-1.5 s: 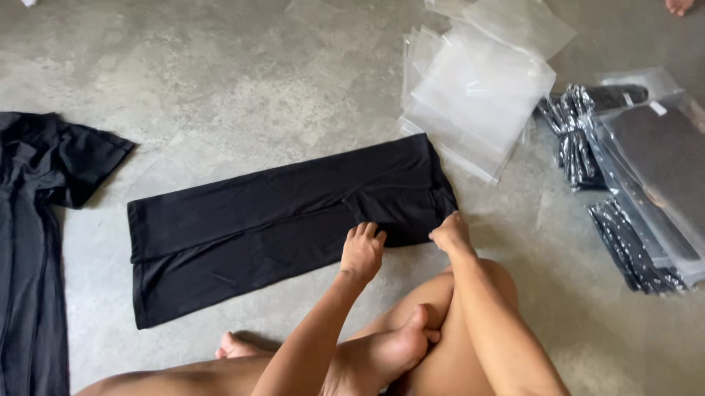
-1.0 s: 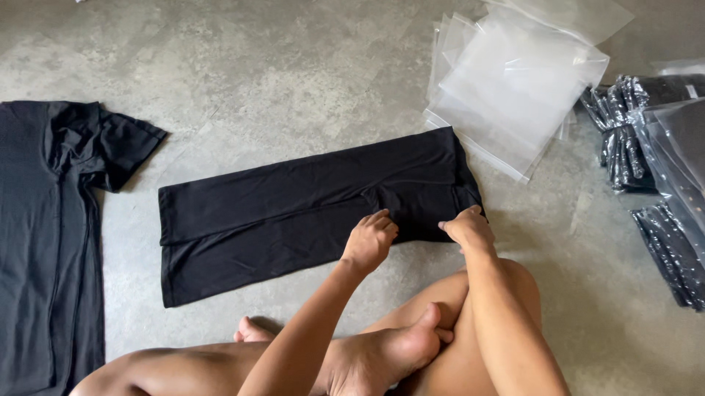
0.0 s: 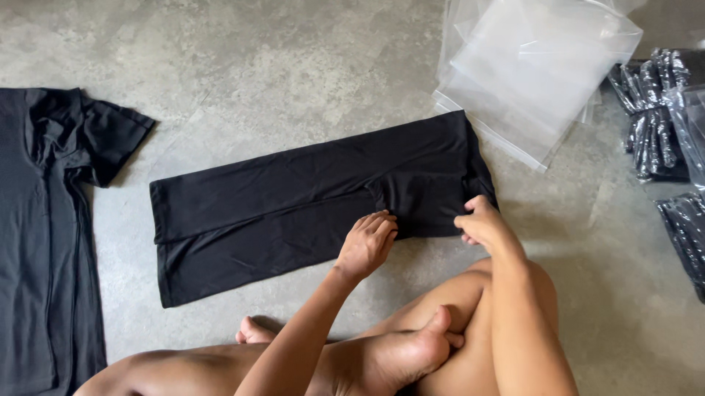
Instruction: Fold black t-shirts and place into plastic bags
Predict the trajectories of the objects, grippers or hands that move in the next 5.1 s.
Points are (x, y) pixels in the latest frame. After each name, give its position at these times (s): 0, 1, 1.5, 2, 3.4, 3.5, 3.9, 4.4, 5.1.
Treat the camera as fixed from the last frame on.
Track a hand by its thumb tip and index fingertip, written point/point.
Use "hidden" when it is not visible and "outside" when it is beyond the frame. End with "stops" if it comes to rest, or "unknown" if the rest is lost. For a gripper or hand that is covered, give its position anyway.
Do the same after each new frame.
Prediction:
left hand: (398, 232)/(394, 230) (364, 158)/(357, 159) (372, 157)/(364, 141) (394, 187)/(393, 163) (381, 194)/(392, 185) (378, 195)/(390, 187) (387, 194)/(389, 172) (357, 191)/(353, 166) (205, 183)/(202, 165)
right hand: (453, 222)/(467, 212) (446, 153)/(451, 151) (446, 139)/(448, 136) (442, 155)/(445, 140) (452, 175)/(459, 166) (458, 170)/(463, 162) (452, 164)/(463, 160) (404, 173)/(408, 150) (389, 148)/(391, 127)

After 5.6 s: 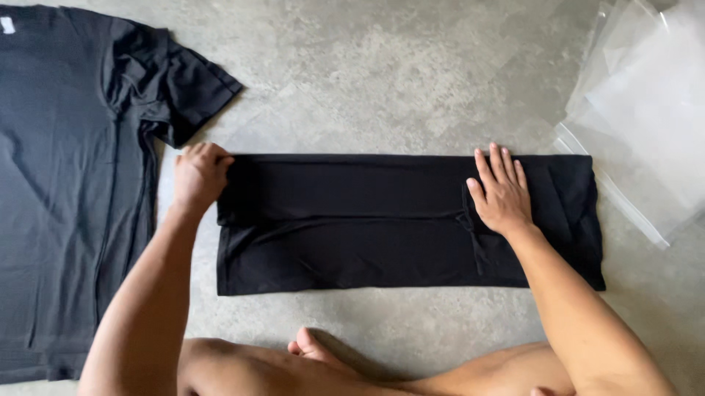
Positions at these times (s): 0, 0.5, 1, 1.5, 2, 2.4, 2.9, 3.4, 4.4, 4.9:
black t-shirt: (410, 222) (412, 226) (415, 223) (408, 224) (401, 234) (420, 233) (509, 246) (531, 239) (528, 234) (512, 228)
left hand: (232, 161)/(225, 157) (293, 209)/(277, 171) (214, 212)/(210, 205) (238, 178)/(225, 181) (230, 187)/(222, 185) (228, 169)/(210, 179) (421, 98)/(414, 96) (559, 147)/(555, 135) (573, 162)/(591, 158) (568, 159)/(562, 145)
right hand: (470, 181)/(477, 153) (472, 183)/(482, 154) (313, 263)/(309, 246) (236, 289)/(242, 269) (193, 323)/(197, 315) (198, 355)/(204, 297) (470, 304)/(485, 249) (595, 286)/(581, 254) (577, 257)/(577, 247) (584, 259)/(577, 259)

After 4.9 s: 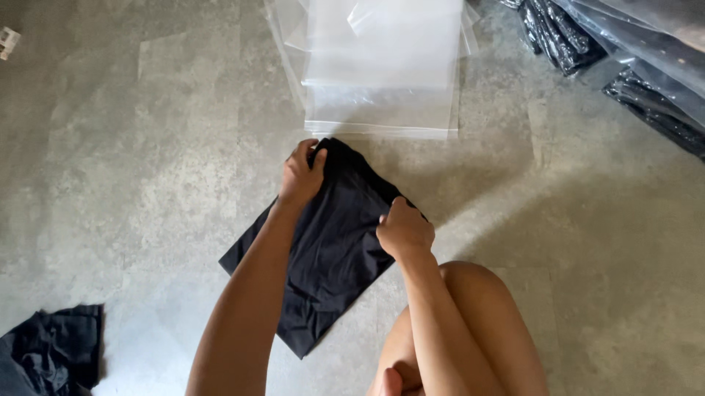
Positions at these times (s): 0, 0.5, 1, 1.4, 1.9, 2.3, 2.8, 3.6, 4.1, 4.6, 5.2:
black t-shirt: (325, 242) (324, 237) (314, 248) (290, 278) (308, 301) (307, 296) (304, 287) (306, 289) (300, 286) (291, 289) (298, 278)
left hand: (324, 150)/(316, 142) (318, 142)/(301, 128) (289, 282)/(256, 261) (272, 321)/(231, 318) (286, 337)/(277, 355) (271, 285)/(249, 261) (248, 235)/(232, 222) (266, 231)/(258, 220) (241, 224)/(253, 208) (271, 257)/(254, 230) (241, 229)/(204, 212)
right hand: (384, 220)/(393, 216) (399, 212)/(406, 201) (397, 220)/(406, 210) (371, 232)/(380, 212) (353, 213)/(369, 206) (340, 205)/(346, 193) (302, 210)/(294, 192) (298, 218)/(296, 200) (282, 213)/(278, 204) (253, 270)/(242, 240) (285, 209)/(282, 180)

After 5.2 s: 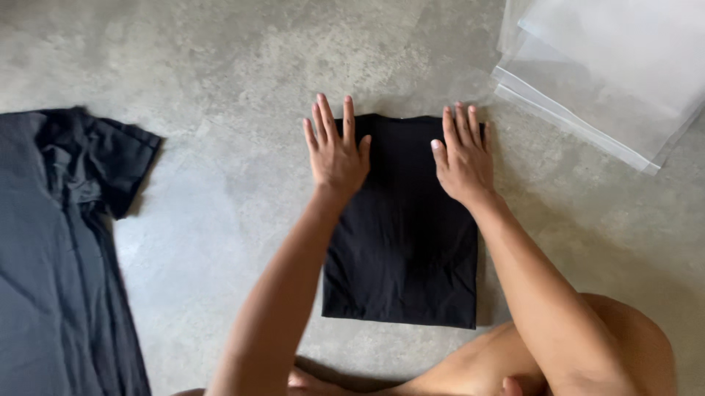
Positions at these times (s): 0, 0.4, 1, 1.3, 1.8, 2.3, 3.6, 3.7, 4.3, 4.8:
black t-shirt: (404, 220) (400, 227) (399, 241) (398, 242) (398, 237) (434, 244) (281, 243) (286, 242) (346, 235) (338, 243)
left hand: (370, 137)/(347, 97) (370, 266)/(354, 231) (349, 298)/(326, 263) (401, 333)/(407, 301) (439, 327)/(439, 324) (447, 362)/(452, 338) (337, 319)/(303, 273) (347, 325)/(314, 273) (396, 328)/(379, 275) (394, 324)/(372, 267)
right hand: (434, 143)/(445, 110) (364, 242)/(373, 202) (439, 235)/(465, 203) (453, 216)/(487, 196) (435, 174)/(473, 171) (469, 158)/(463, 167) (342, 225)/(362, 209) (351, 224)/(361, 208) (398, 167)/(405, 171) (384, 143)/(372, 127)

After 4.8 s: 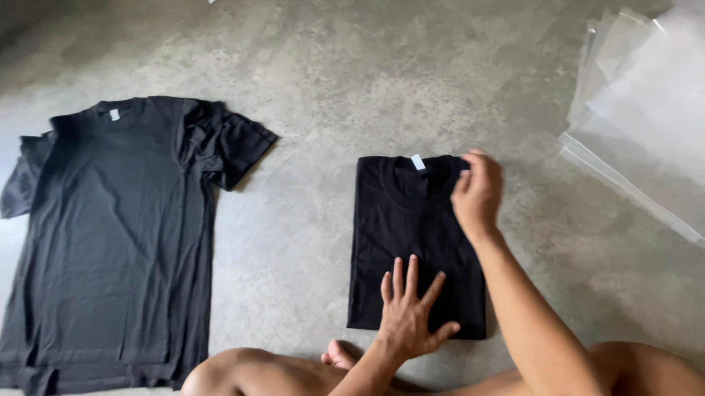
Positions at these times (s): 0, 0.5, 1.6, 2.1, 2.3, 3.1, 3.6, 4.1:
left hand: (459, 325)/(443, 273) (449, 318)/(425, 263) (447, 315)/(424, 260) (401, 283)/(385, 251) (391, 285)/(363, 259) (392, 297)/(366, 268) (397, 288)/(373, 258) (407, 250)/(386, 214)
right hand: (470, 173)/(464, 158) (420, 178)/(415, 157) (397, 185)/(406, 160) (421, 259)/(427, 229) (450, 261)/(466, 235) (450, 274)/(461, 248) (446, 268)/(465, 239) (416, 237)/(425, 204)

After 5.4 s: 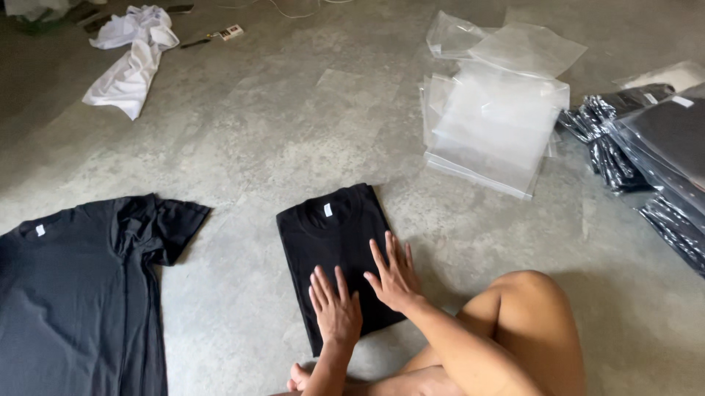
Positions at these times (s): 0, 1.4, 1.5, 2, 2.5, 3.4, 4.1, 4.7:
clear plastic zip bag: (496, 130) (505, 135) (502, 136) (501, 129) (428, 159) (329, 237) (337, 235) (348, 243)
left hand: (356, 293)/(337, 269) (380, 302)/(357, 270) (380, 300)/(357, 270) (379, 299)/(357, 272) (377, 305)/(356, 272) (328, 291)/(321, 299) (304, 289)/(301, 290) (314, 291)/(303, 303)
right hand: (366, 274)/(371, 241) (494, 118)/(493, 115) (498, 114)/(497, 110) (502, 101)/(502, 101) (389, 206)/(387, 200) (398, 241)/(412, 232) (416, 252)/(415, 253) (405, 248)/(410, 249)

